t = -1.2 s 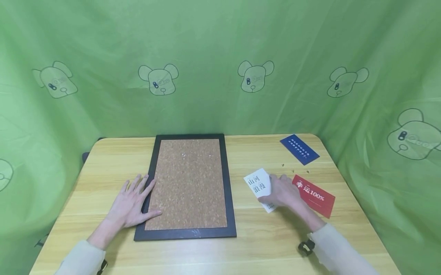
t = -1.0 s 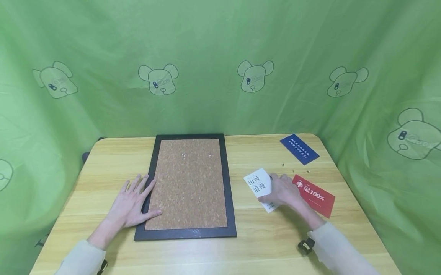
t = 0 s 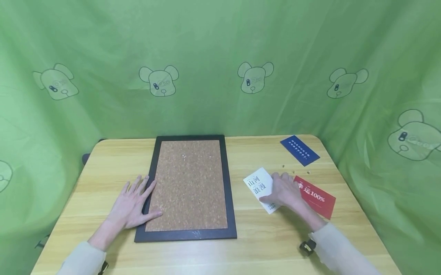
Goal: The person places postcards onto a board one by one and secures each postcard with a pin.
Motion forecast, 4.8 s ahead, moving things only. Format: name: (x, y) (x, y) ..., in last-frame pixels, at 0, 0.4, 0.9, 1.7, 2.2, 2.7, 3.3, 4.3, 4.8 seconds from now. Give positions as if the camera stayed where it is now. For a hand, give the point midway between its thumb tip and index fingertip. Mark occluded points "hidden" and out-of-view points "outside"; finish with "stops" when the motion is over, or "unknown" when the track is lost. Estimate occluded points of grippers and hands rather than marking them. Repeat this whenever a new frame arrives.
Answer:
white postcard with Chinese characters: (263, 190) (264, 190) (264, 190) (263, 189) (264, 188) (264, 185) (256, 180) (244, 175) (238, 172)
right hand: (277, 189) (278, 187) (280, 182) (281, 176) (279, 174) (276, 172) (269, 167) (258, 164) (251, 161)

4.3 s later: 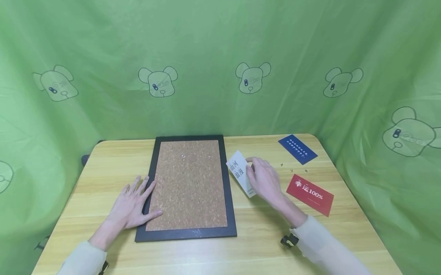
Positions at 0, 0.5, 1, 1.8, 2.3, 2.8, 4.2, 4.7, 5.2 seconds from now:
white postcard with Chinese characters: (243, 174) (237, 171) (230, 169) (217, 168) (213, 170) (212, 173) (213, 174) (212, 173) (206, 170)
right hand: (257, 163) (250, 160) (245, 157) (231, 157) (227, 159) (225, 161) (227, 161) (222, 159) (214, 156)

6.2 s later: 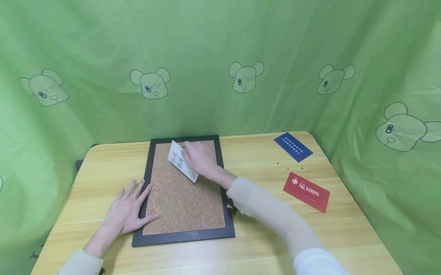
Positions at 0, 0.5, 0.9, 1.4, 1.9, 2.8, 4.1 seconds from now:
right hand: (194, 149) (189, 149) (187, 151) (188, 152) (192, 151) (198, 153) (195, 167)

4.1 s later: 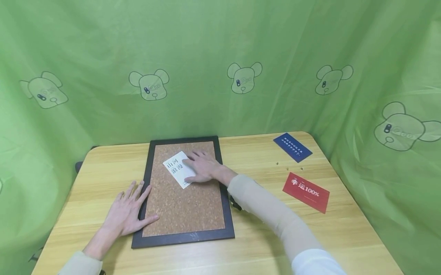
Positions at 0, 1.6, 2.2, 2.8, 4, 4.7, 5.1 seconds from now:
white postcard with Chinese characters: (182, 169) (178, 168) (175, 166) (174, 165) (171, 164) stops
right hand: (195, 168) (191, 169) (188, 168) (186, 167) (183, 165) (189, 167) (188, 167)

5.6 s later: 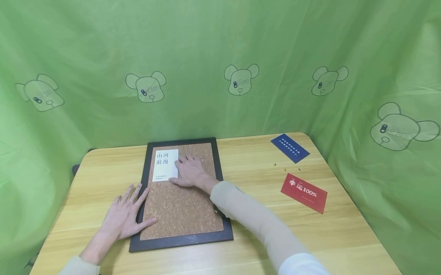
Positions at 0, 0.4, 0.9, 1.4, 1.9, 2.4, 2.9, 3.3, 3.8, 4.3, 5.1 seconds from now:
left hand: (164, 202) (164, 202) (164, 202) (165, 201) (165, 194) (168, 188) (170, 184) stops
right hand: (185, 169) (184, 169) (190, 165) (197, 165) (214, 162) (228, 163) (231, 164) (235, 166) (245, 158) (263, 152) (276, 156)

